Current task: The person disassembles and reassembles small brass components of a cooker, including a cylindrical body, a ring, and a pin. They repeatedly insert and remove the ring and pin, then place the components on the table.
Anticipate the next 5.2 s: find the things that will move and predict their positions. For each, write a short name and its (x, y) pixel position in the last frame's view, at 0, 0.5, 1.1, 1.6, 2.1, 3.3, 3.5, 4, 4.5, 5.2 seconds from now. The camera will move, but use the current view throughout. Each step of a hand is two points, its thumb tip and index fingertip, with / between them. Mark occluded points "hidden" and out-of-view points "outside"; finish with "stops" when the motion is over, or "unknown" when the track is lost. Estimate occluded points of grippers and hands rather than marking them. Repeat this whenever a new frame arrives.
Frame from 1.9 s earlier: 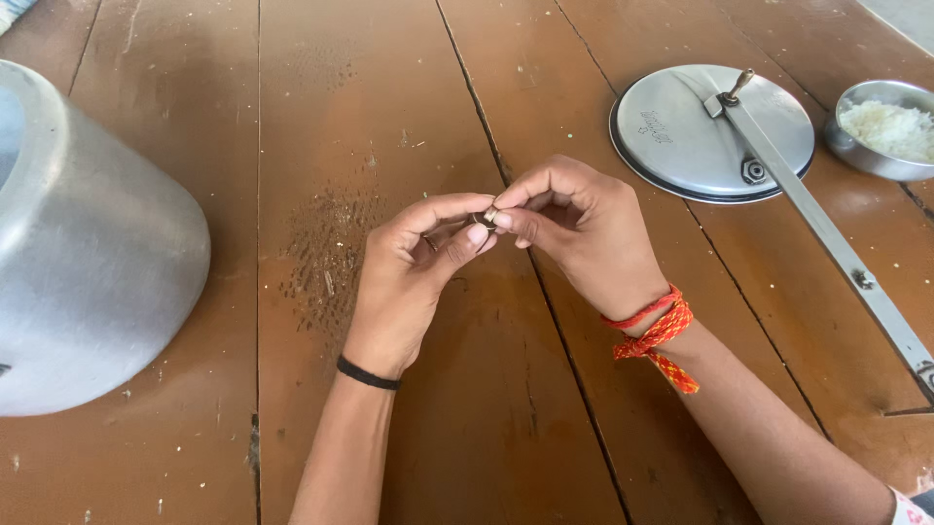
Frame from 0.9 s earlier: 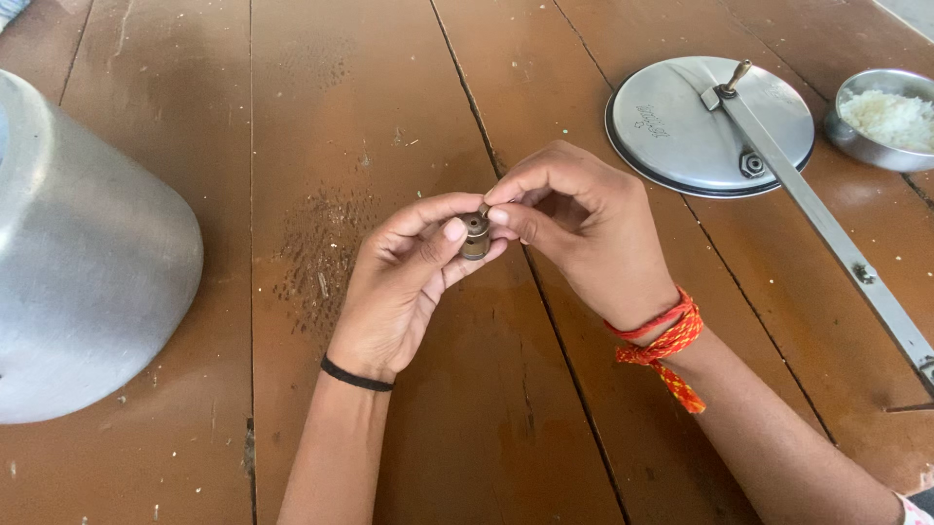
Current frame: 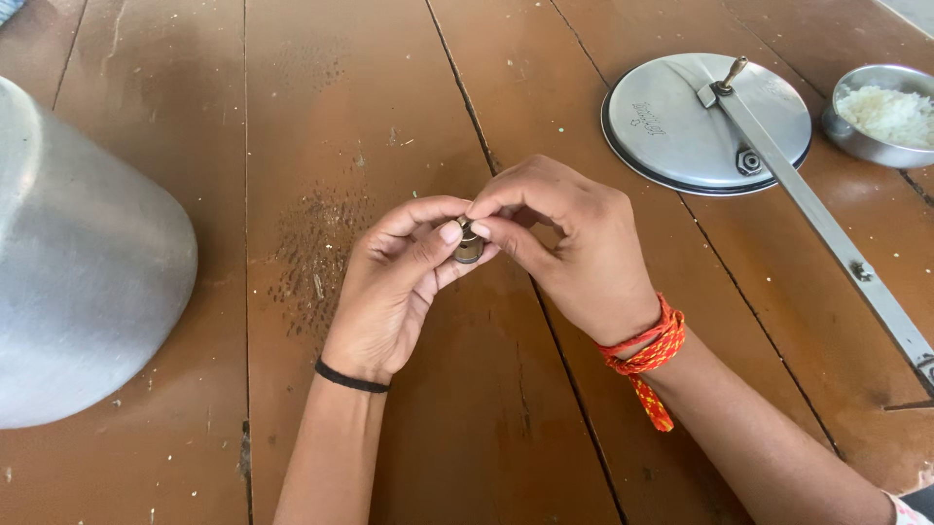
brass cylindrical whistle body: (468, 245) (474, 244) (471, 241) (471, 241) (471, 242) (470, 251) (469, 252) (475, 228) (472, 227) (463, 226)
small brass ring with pin: (464, 223) (467, 223) (465, 216) (468, 216) (467, 216) (474, 223) stops
left hand: (448, 226)/(468, 207) (452, 228)/(465, 208) (448, 217)/(468, 208) (446, 215)/(470, 210) (451, 216)/(463, 218) (460, 218)/(474, 225) (463, 220)/(475, 227) (473, 242)/(486, 208) (481, 242)/(490, 218) (461, 226)/(481, 214)
right hand: (481, 223)/(479, 208) (488, 219)/(480, 202) (491, 213)/(490, 196) (513, 204)/(477, 193) (501, 214)/(477, 200) (490, 215)/(481, 206) (489, 221)/(483, 211) (504, 209)/(495, 196) (499, 211)/(496, 201) (491, 215)/(488, 204)

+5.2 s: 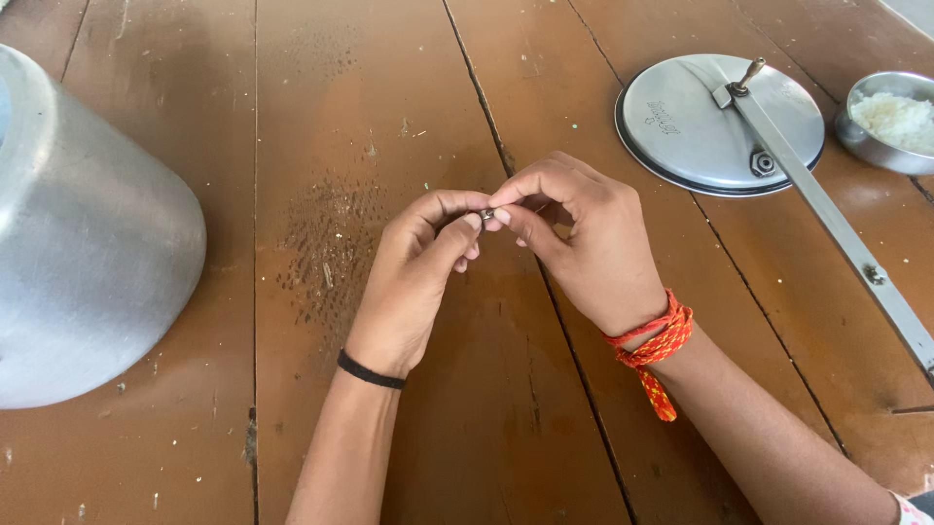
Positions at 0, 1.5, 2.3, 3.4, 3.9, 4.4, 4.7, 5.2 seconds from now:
brass cylindrical whistle body: (474, 220) hidden (467, 248) (455, 260) (460, 230) (466, 222) (468, 217) (473, 218)
small brass ring with pin: (487, 213) (503, 198) (482, 218) (481, 217) (516, 180) (525, 181) (505, 199) (494, 208)
left hand: (472, 221)/(493, 209) (471, 208)/(481, 194) (462, 203)/(492, 225) (468, 211)/(480, 228) (432, 212)/(469, 208) (456, 237)/(477, 187) (479, 243)/(484, 185) (494, 235)/(492, 190)
right hand: (504, 210)/(500, 198) (515, 201)/(507, 191) (492, 222)/(482, 198) (493, 226)/(481, 203) (534, 182)/(514, 176) (544, 188)/(522, 181) (519, 211)/(507, 192) (509, 217)/(496, 196)

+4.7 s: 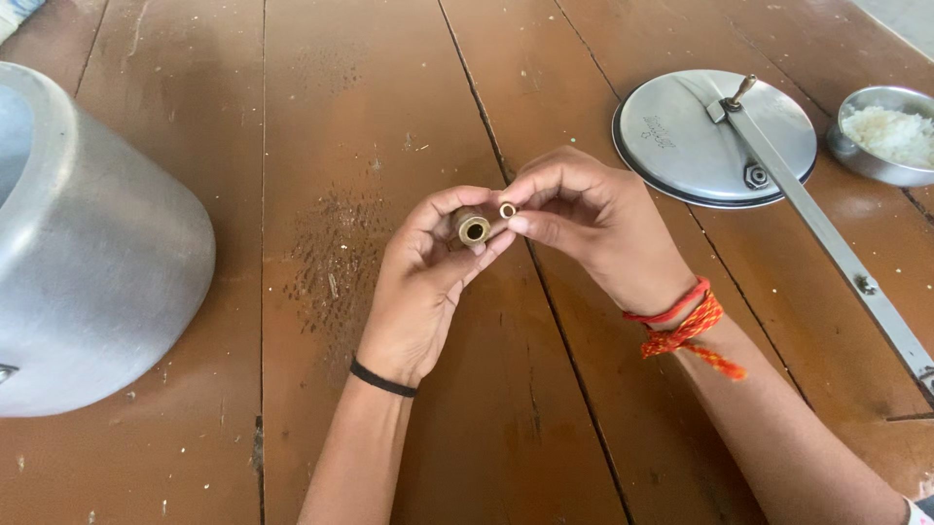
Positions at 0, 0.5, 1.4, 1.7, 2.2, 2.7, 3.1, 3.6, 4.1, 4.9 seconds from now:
small brass ring with pin: (508, 210) (497, 219) (495, 234) (497, 234) (494, 235) (497, 238) (497, 240) (499, 239) (492, 230) (504, 217)
left hand: (483, 252)/(487, 196) (497, 245)/(495, 201) (498, 255)/(501, 208) (503, 259)/(505, 214) (501, 256)/(505, 216) (504, 256)/(506, 215) (505, 259)/(508, 221) (499, 260)/(504, 221) (495, 250)/(496, 205) (496, 246)/(494, 206)
right hand: (521, 222)/(510, 203) (511, 227)/(499, 208) (499, 248)/(504, 220) (501, 252)/(509, 223) (515, 228)/(515, 206) (504, 247)/(504, 226) (502, 247)/(514, 230) (506, 245)/(519, 229) (505, 234)/(516, 221) (525, 214)/(508, 222)

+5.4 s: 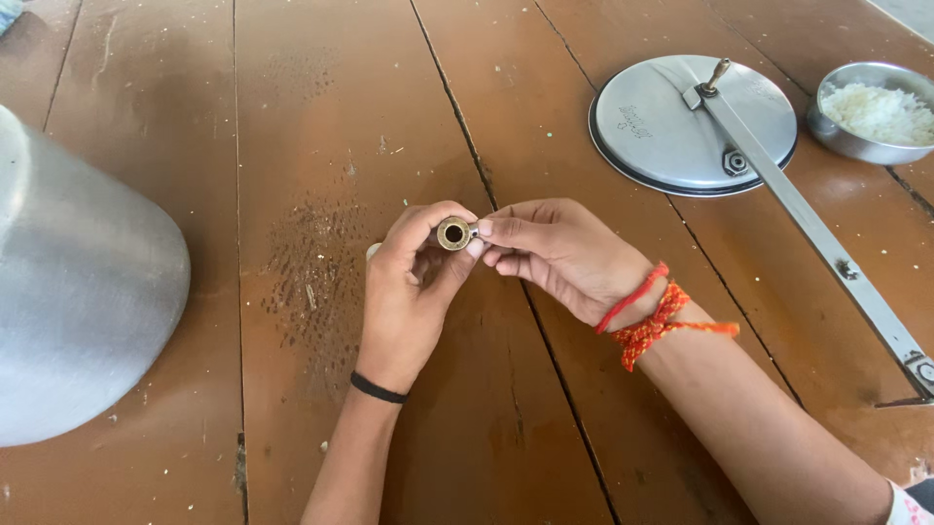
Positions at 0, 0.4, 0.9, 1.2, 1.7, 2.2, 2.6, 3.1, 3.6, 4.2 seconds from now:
left hand: (477, 246)/(471, 217) (468, 248)/(460, 227) (471, 243)/(454, 231) stops
right hand: (497, 221)/(476, 235) (488, 221)/(480, 198) (479, 229)/(472, 218) (486, 225)/(474, 199) (474, 230)/(484, 221) (490, 220)/(476, 205) (479, 229)/(484, 229) (487, 223)/(477, 213) (486, 231)/(480, 227) (490, 226)/(481, 221)

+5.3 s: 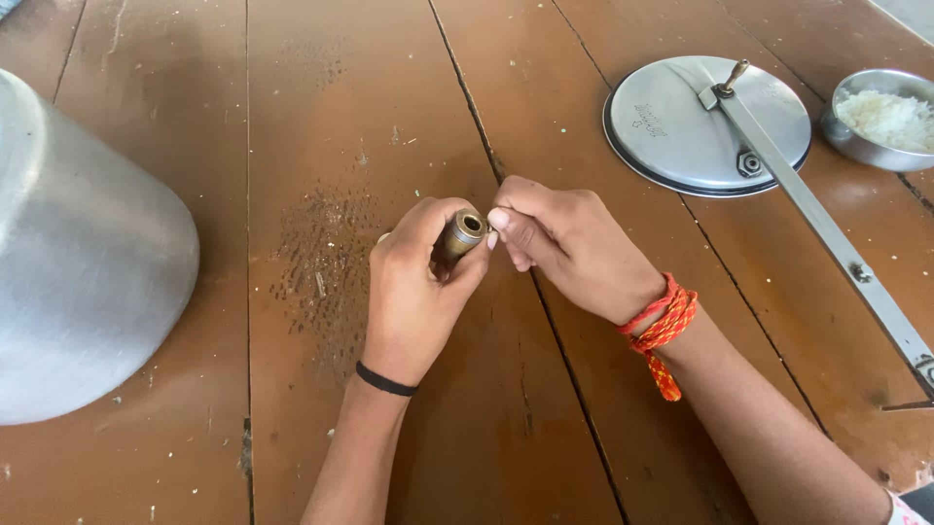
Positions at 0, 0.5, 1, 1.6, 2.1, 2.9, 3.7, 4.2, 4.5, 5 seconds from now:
brass cylindrical whistle body: (463, 232) (460, 232) (465, 227) (468, 231) (469, 228) (464, 218) (472, 229) (478, 221) stops
small brass ring with pin: (490, 227) (485, 223) (504, 194) (480, 225) (478, 225) (508, 200) (501, 203) (488, 212) (484, 213) (493, 206)
left hand: (482, 241)/(470, 222) (483, 237)/(472, 222) (491, 240)/(474, 213) (495, 241)/(485, 210) (488, 245)/(487, 195) (480, 243)/(479, 194) (495, 247)/(490, 210) (494, 247)/(490, 200) (491, 248)/(493, 199) (491, 248)/(486, 206)
right hand: (499, 216)/(512, 234) (495, 214)/(501, 221) (525, 186)/(516, 193) (494, 226)/(499, 216) (493, 227)/(501, 213) (515, 212)/(533, 201) (500, 220)/(493, 202) (500, 215)/(493, 195) (495, 221)/(491, 194) (512, 214)/(513, 198)

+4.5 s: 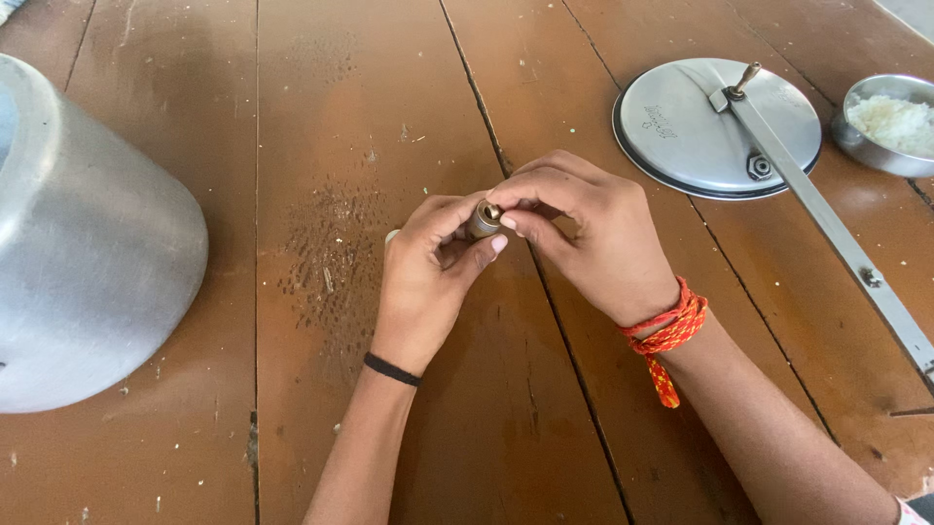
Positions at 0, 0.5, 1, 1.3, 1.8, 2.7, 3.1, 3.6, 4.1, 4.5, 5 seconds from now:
brass cylindrical whistle body: (485, 219) (487, 221) (481, 240) hidden hidden hidden hidden (483, 247) (483, 247) hidden hidden
small brass ring with pin: (493, 211) (502, 204) (511, 199) (498, 215) (492, 220) (492, 223) (492, 224) (491, 221) (481, 215) (487, 213) hidden
left hand: (499, 246)/(502, 198) (499, 246)/(495, 205) (496, 261)/(486, 226) (489, 229)/(480, 218) (477, 222)/(470, 232) (476, 225)/(464, 238) (476, 229)/(473, 253) (491, 227)/(486, 216) (472, 224)/(466, 223) (482, 227)/(474, 222) (459, 202)/(471, 265)
right hand: (504, 219)/(500, 192) (521, 212)/(523, 197) (533, 195)/(518, 208) (519, 209)/(505, 223) (516, 206)/(495, 219) (495, 222)/(485, 222) (509, 205)/(488, 212) (504, 223)/(498, 217) (498, 233)/(500, 219) (498, 212)/(492, 208) (490, 235)/(480, 226)

